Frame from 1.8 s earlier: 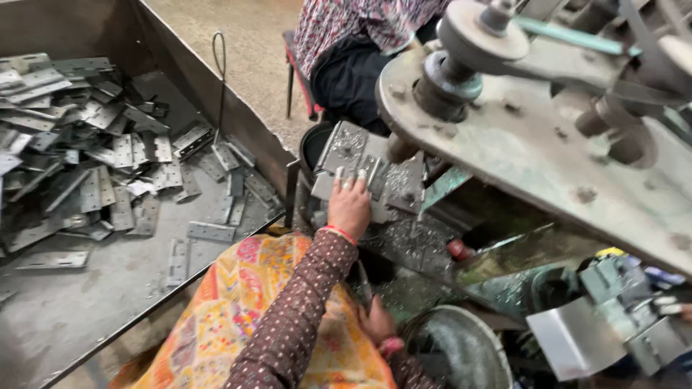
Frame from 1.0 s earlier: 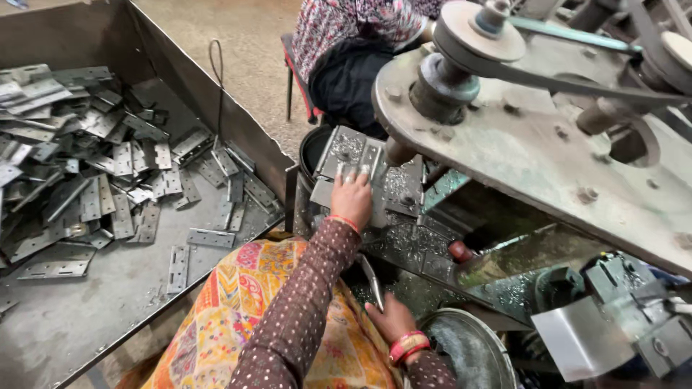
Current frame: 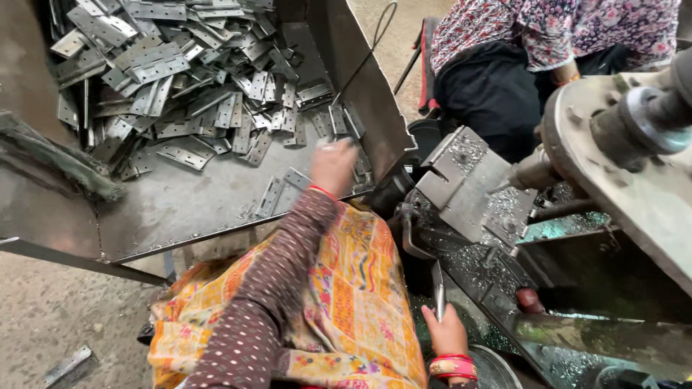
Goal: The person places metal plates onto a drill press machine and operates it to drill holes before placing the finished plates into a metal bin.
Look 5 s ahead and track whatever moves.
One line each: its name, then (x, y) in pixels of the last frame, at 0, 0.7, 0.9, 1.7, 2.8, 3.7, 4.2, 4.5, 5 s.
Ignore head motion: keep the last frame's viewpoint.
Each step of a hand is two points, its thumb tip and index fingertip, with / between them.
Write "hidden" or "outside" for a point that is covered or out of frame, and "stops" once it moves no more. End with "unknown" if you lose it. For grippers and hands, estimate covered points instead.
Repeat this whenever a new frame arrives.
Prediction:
steel hinge plate: (299, 180) (312, 174) (313, 173) (471, 209) (475, 200) (483, 194) (481, 191) (482, 191) (485, 187)
bent metal drill press lever: (439, 290) (441, 289) (439, 291) (433, 286) (422, 286) (419, 285) (414, 285) stops
left hand: (348, 161)/(353, 155) (303, 176)/(307, 168) (303, 170)/(310, 161) (455, 228)/(456, 211) (459, 210)/(460, 199) (467, 198)/(468, 188) (462, 206)/(461, 198) (463, 204)/(466, 192) (461, 205)/(462, 197)
right hand: (425, 308)/(435, 315) (426, 308)/(437, 317) (424, 307)/(436, 314) (419, 301)/(438, 309) (410, 302)/(427, 301) (407, 301)/(420, 301) (403, 301)/(413, 300) (405, 301)/(424, 299) (404, 305)/(420, 301)

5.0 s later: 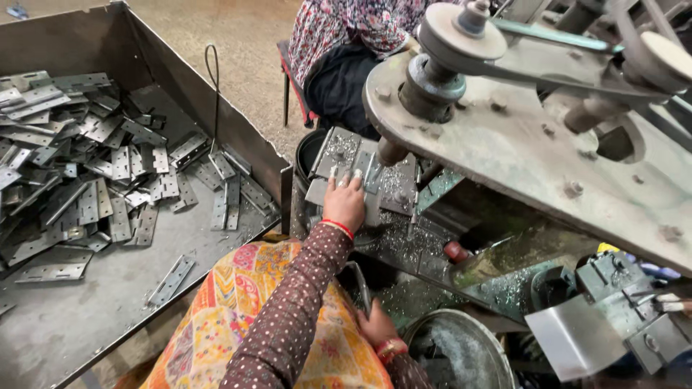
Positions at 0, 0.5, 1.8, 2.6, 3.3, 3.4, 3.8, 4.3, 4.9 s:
steel hinge plate: (369, 175) (369, 165) (363, 198) (364, 177) (369, 174) (368, 170) (367, 158) hidden hidden
steel hinge plate: (171, 281) (171, 281) (171, 281) (171, 281) (171, 281) (171, 281) (171, 281) (171, 281) (157, 268)
bent metal drill press lever: (362, 290) (362, 289) (369, 277) (364, 280) (365, 290) (366, 286) (361, 286) (379, 274) (378, 274)
left hand: (358, 198)/(358, 191) (361, 185)/(363, 183) (360, 218)/(356, 199) (360, 193)/(359, 185) (359, 198)/(359, 188) (357, 197)/(359, 187) (358, 193)/(359, 186) (327, 193)/(327, 174) (172, 262)/(171, 259)
right hand: (358, 309)/(372, 298) (357, 309)/(371, 303) (362, 296)/(381, 296) (362, 303)/(378, 292) (359, 309)/(371, 303) (362, 310)/(377, 304) (354, 304)/(366, 297) (372, 299)/(391, 302) (371, 298)/(386, 301)

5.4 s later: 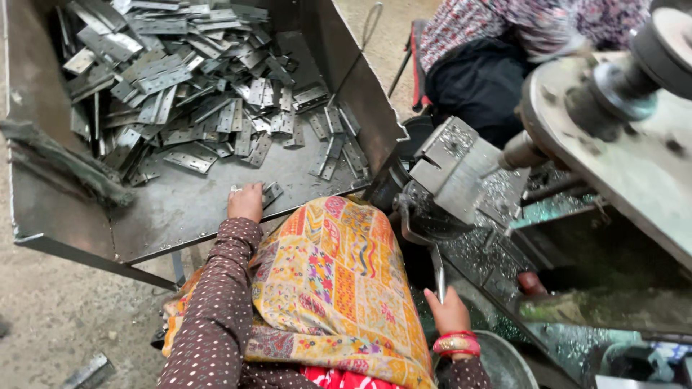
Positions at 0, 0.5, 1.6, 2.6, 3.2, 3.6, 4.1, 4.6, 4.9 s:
steel hinge plate: (263, 198) (265, 193) (244, 204) (456, 182) (469, 190) (477, 182) (477, 176) (480, 170) (483, 167)
bent metal drill press lever: (439, 272) (438, 278) (443, 275) (435, 274) (440, 270) (427, 275) (428, 273) (430, 273) (423, 279)
left hand: (256, 194)/(258, 188) (264, 197)/(262, 192) (249, 226)/(240, 210) (435, 200)/(445, 180) (440, 207)/(441, 191) (457, 196)/(456, 183) (457, 192)/(455, 187) (458, 186)/(458, 181) (458, 186)/(462, 178)
right hand: (428, 291)/(441, 301) (428, 295)/(439, 303) (431, 294)/(445, 303) (425, 290)/(440, 298) (429, 286)/(444, 296) (417, 293)/(431, 297) (417, 293)/(429, 299) (418, 294)/(430, 300) (412, 297)/(428, 297)

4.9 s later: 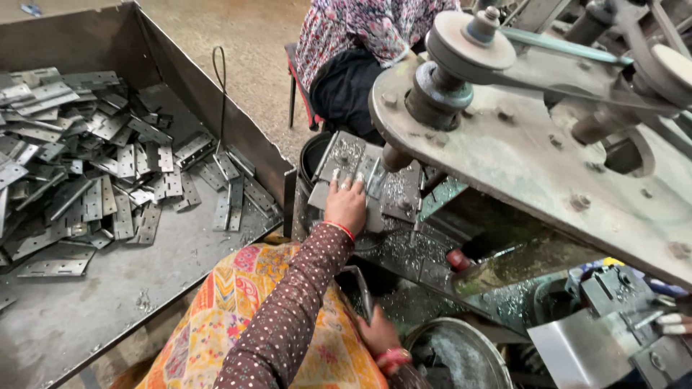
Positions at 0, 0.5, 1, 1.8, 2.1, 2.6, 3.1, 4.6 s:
steel hinge plate: (370, 177) (370, 168) (371, 225) (366, 206) (369, 191) (369, 188) (369, 180) (370, 166)
steel hinge plate: (226, 165) (226, 165) (226, 165) (226, 165) (226, 165) (226, 165) (226, 165) (242, 194)
bent metal drill press lever: (364, 294) (363, 293) (369, 283) (373, 286) (365, 292) (363, 292) (368, 291) (390, 303)
left hand: (359, 199)/(362, 189) (364, 189)/(364, 186) (365, 230)/(367, 221) (365, 230)/(361, 215) (364, 207)/(358, 193) (362, 205)/(361, 196) (362, 198)/(363, 188) (238, 205)/(238, 203)
right hand: (358, 317)/(374, 309) (357, 316)/(374, 308) (362, 304)/(380, 304) (364, 305)/(384, 305) (359, 312)/(372, 309) (358, 316)/(373, 311) (363, 314)/(378, 314) (376, 320)/(390, 320)

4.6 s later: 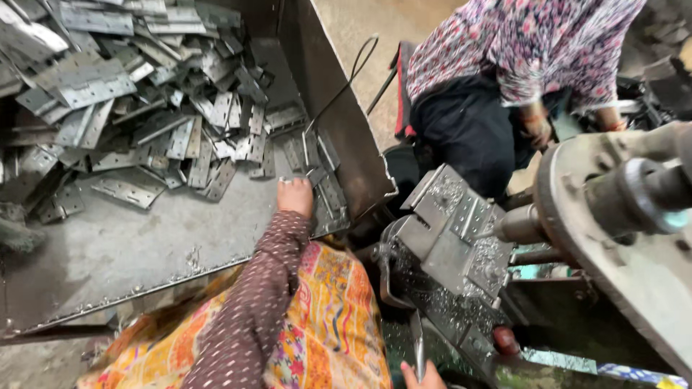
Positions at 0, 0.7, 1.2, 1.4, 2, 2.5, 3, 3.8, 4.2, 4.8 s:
steel hinge plate: (310, 177) (301, 203) (299, 196) (311, 198) (446, 260) (453, 243) (454, 236) (464, 223) (468, 214) (449, 252)
bent metal drill press lever: (417, 344) (420, 339) (421, 335) (415, 328) (410, 327) (415, 323) (394, 326) (393, 321) (405, 319) (408, 326)
left hand: (305, 189)/(304, 187) (305, 206)/(302, 203) (288, 200)/(290, 187) (303, 195)/(296, 181) (429, 281)/(430, 260) (440, 252)/(435, 237) (437, 251)/(438, 236) (447, 236)/(446, 225) (446, 236)/(447, 227) (431, 276)/(439, 256)
right hand: (398, 355)/(411, 360) (404, 358)/(416, 366) (407, 354)/(417, 361) (401, 349)/(413, 356) (397, 345)/(416, 350) (402, 343)/(420, 348) (382, 345)/(397, 346) (385, 342)/(399, 340) (394, 344)/(406, 351) (396, 343)/(409, 350)

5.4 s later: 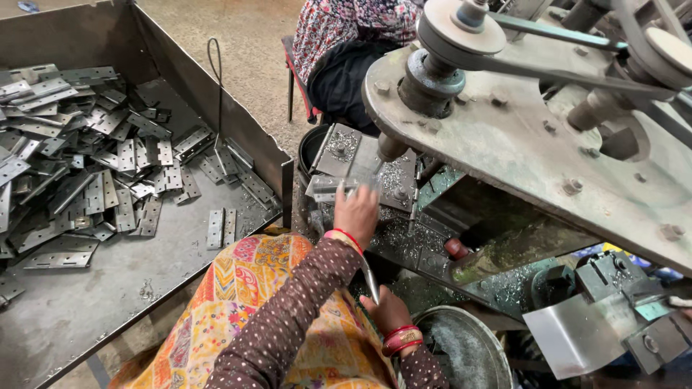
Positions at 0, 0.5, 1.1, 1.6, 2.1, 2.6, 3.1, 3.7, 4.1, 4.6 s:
steel hinge plate: (335, 188) (359, 203) (358, 186) (362, 184) (366, 177) (368, 163) (365, 166) (367, 160) stops
steel hinge plate: (222, 229) (222, 229) (222, 229) (222, 229) (222, 229) (222, 229) (222, 229) (222, 229) (210, 220) (202, 238)
left hand: (368, 209)/(367, 201) (363, 221)/(361, 193) (354, 200)/(352, 185) (355, 206)/(354, 193) (359, 198)/(359, 188) (360, 190)/(358, 182) (358, 194)/(359, 188) (368, 191)/(367, 190) (231, 208)/(235, 193) (207, 224)/(199, 220)
right hand: (363, 298)/(378, 301) (364, 299)/(379, 300) (356, 305)/(372, 300) (355, 307)/(368, 303) (355, 306)/(367, 305) (361, 304)/(372, 305) (357, 308)/(374, 301) (361, 304)/(374, 303) (371, 307)/(387, 311) (377, 302)/(391, 308)

